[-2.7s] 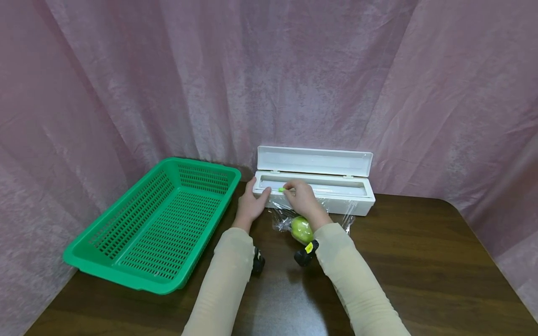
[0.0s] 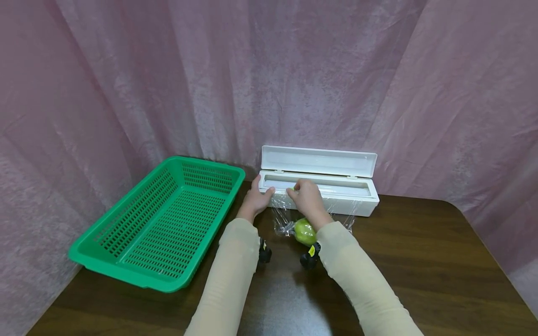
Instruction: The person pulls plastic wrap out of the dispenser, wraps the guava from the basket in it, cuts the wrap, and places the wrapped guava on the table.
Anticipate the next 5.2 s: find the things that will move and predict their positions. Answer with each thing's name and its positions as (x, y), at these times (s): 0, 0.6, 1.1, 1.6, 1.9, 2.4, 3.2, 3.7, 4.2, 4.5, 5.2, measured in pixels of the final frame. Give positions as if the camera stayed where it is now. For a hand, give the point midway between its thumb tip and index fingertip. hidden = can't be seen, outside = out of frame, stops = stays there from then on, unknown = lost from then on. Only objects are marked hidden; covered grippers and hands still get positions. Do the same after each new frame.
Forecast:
small green slide cutter: (291, 189) (291, 189) (291, 189) (293, 190) (294, 190) (295, 190) (297, 190) (299, 190) stops
right hand: (287, 189) (288, 189) (290, 190) (292, 191) (293, 191) (294, 191) (297, 191) (298, 191) stops

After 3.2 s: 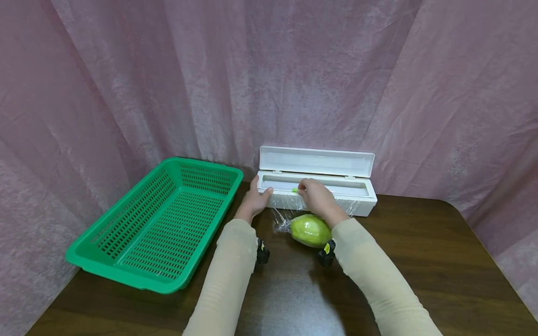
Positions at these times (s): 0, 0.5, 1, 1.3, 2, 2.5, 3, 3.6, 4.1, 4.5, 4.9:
small green slide cutter: (295, 190) (297, 190) (298, 190) (299, 191) (301, 191) (301, 191) (303, 191) stops
right hand: (295, 192) (296, 191) (297, 192) (298, 192) (300, 192) (301, 192) (303, 192) stops

